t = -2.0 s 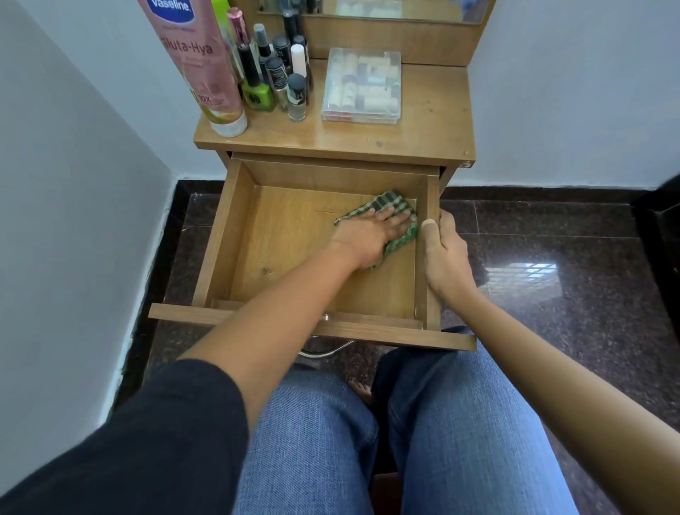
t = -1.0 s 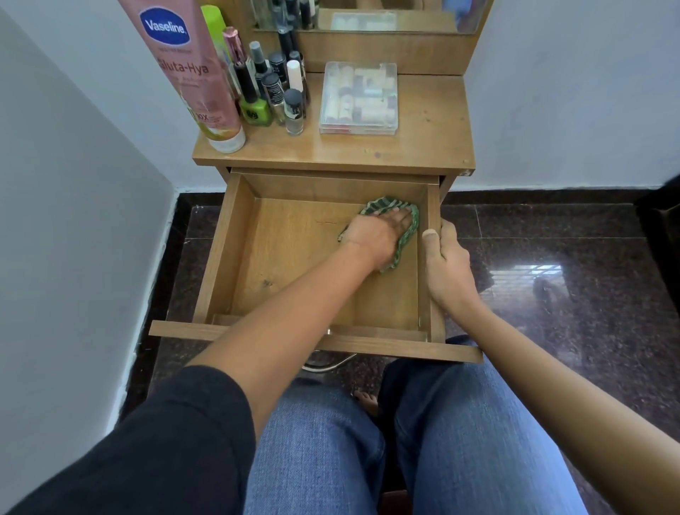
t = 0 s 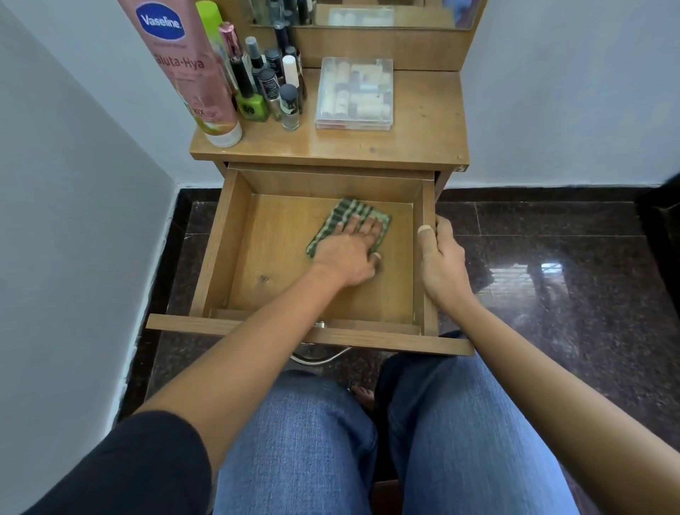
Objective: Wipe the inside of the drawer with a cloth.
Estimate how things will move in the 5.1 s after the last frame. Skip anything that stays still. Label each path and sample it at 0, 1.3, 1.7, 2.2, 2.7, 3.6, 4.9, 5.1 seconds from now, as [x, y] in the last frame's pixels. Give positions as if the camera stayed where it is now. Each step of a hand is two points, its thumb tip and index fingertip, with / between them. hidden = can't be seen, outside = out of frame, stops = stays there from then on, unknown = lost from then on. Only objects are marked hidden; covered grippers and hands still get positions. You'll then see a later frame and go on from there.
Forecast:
green checked cloth: [348, 225] [349, 240] [374, 224] [416, 233] [409, 297] [403, 301] [273, 251] [308, 227]
left hand: [379, 249]/[378, 215] [329, 253]/[358, 235] [374, 236]/[371, 204] [419, 208]/[420, 207] [419, 275]/[411, 263] [263, 251]/[264, 227] [185, 238]/[187, 212] [199, 237]/[199, 211]
right hand: [428, 225]/[422, 219] [428, 226]/[425, 216] [428, 226]/[426, 214] [441, 223]/[423, 218] [441, 225]/[422, 228] [425, 301]/[404, 292] [292, 243]/[283, 242] [318, 221]/[307, 219]

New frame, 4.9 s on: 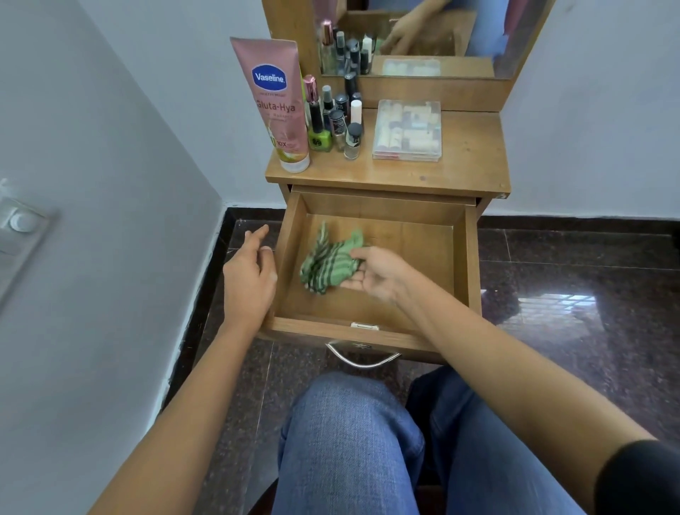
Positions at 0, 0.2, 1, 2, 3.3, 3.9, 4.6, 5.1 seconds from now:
green checked cloth: [329, 262] [362, 242] [360, 233] [371, 213] [347, 214] [415, 218] [328, 232] [381, 286]
left hand: [261, 246]/[262, 225] [272, 247]/[271, 225] [276, 250]/[277, 231] [277, 249]/[278, 232] [286, 255]/[282, 233] [286, 257]/[283, 236] [275, 259]/[280, 238] [276, 256]/[279, 234]
right hand: [347, 255]/[338, 255] [373, 237]/[362, 235] [373, 243]/[358, 237] [383, 233]/[371, 220] [382, 224]/[339, 210] [429, 242]/[408, 210] [340, 253]/[308, 237] [413, 296]/[368, 299]

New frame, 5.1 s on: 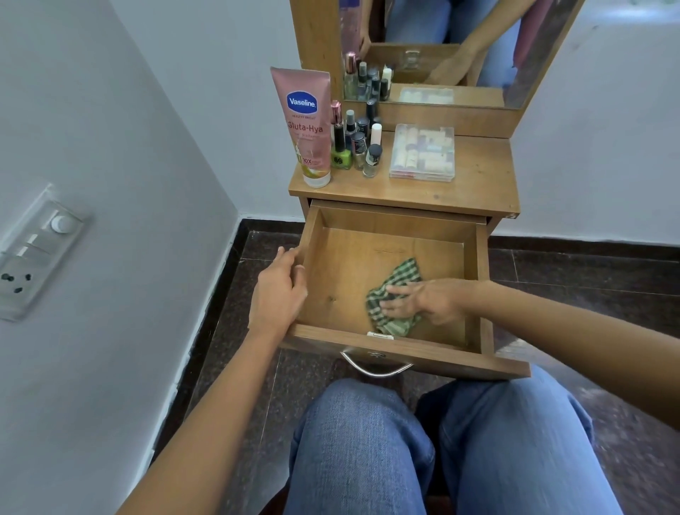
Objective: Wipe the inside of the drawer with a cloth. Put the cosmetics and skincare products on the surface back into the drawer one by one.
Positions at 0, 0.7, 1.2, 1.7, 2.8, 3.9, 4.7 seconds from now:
green checked cloth: [393, 297] [382, 291] [384, 289] [409, 255] [485, 161] stops
clear plastic box: [423, 152] [423, 152] [423, 152] [423, 152] [423, 152] [426, 156] [417, 235]
left hand: [296, 264]/[299, 244] [345, 282]/[338, 267] [361, 282]/[358, 272] [389, 229]/[387, 238] [365, 244]/[362, 251] [337, 270]/[330, 260] [389, 247]/[391, 241]
right hand: [424, 308]/[381, 309] [407, 276]/[412, 262] [402, 263]/[411, 243] [429, 225]/[430, 240] [485, 177]/[492, 150] [427, 205]/[427, 166] [427, 272]/[427, 253]

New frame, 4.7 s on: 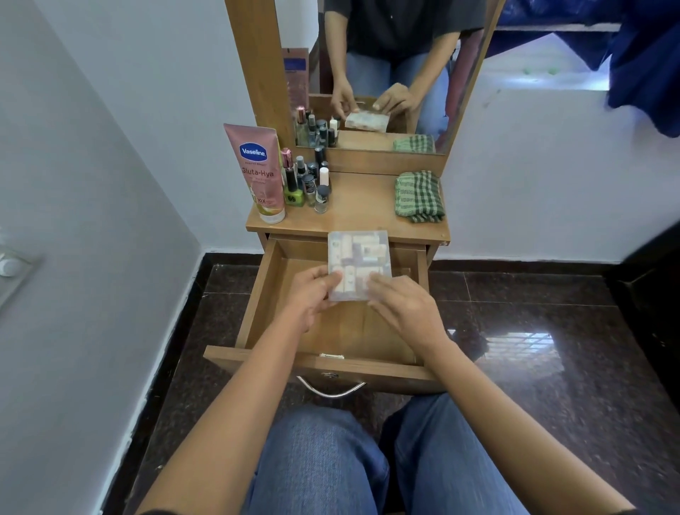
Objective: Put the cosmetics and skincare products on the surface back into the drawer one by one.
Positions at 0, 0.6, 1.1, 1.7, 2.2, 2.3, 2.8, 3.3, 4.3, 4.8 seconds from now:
clear plastic box: [359, 264] [385, 285] [388, 287] [377, 294] stops
pink Vaseline tube: [260, 174] [260, 174] [260, 174] [260, 174] [257, 175] [255, 176] [335, 296] [360, 341] [317, 344] [317, 344]
clear nail polish with dark cap: [322, 199] [322, 199] [322, 199] [322, 199] [322, 199] [322, 199] [322, 199] [322, 199] [321, 200] [310, 219]
left hand: [339, 276]/[341, 270] [379, 303]/[375, 289] [378, 314]/[360, 282] [274, 299]/[259, 283] [262, 302]/[256, 290] [261, 303]/[256, 292] [260, 303]/[256, 294] [261, 301]/[254, 292] [253, 299]/[249, 291] [254, 299]/[252, 293]
right hand: [374, 297]/[372, 279] [418, 282]/[422, 276] [420, 280]/[422, 274] [329, 224]/[340, 203] [261, 169]/[274, 158] [261, 169]/[270, 159] [334, 284]/[326, 271] [352, 328]/[348, 320] [314, 207]/[332, 195] [302, 226]/[308, 219]

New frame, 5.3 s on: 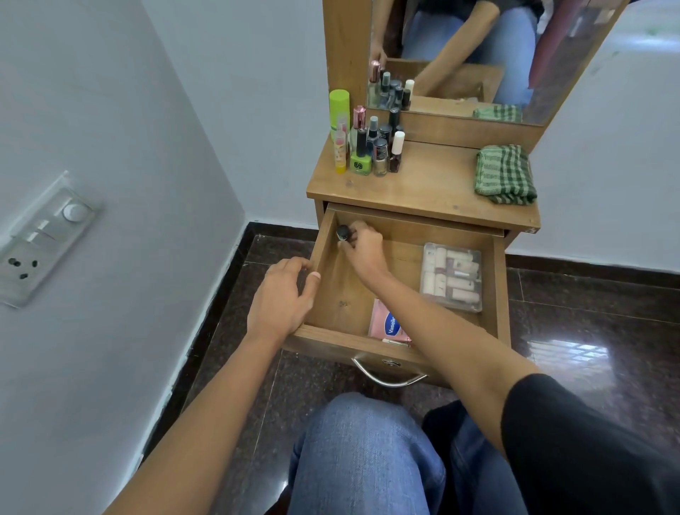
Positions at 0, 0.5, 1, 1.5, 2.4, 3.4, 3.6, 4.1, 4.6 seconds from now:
glitter nail polish with dark cap: [380, 157] [380, 157] [380, 157] [380, 157] [357, 233] [353, 232] stops
right hand: [342, 243]/[348, 232] [342, 238]/[346, 234] [347, 241]/[351, 235] [385, 159]/[396, 127] [354, 236]/[355, 223] [357, 242]/[359, 236] [357, 240]/[359, 235] [372, 236]/[369, 234] [385, 159]/[405, 159]

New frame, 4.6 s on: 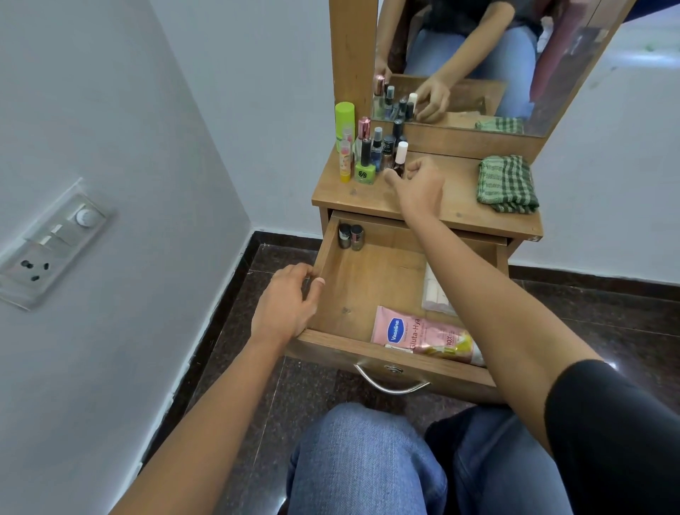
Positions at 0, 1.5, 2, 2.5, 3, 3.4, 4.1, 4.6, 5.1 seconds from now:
dark nail polish with white cap: [399, 160] [383, 240] stops
dark red nail polish with black cap: hidden [399, 155] [399, 155] [400, 155] [413, 165] [349, 251] [342, 247] stops
right hand: [388, 169]/[408, 169] [387, 250]/[394, 245] [397, 213]/[401, 214] [406, 149]/[407, 136] [420, 157]/[423, 149] [353, 246]/[351, 238] [345, 256]/[350, 251] [343, 241]/[349, 245] [392, 158]/[391, 124]

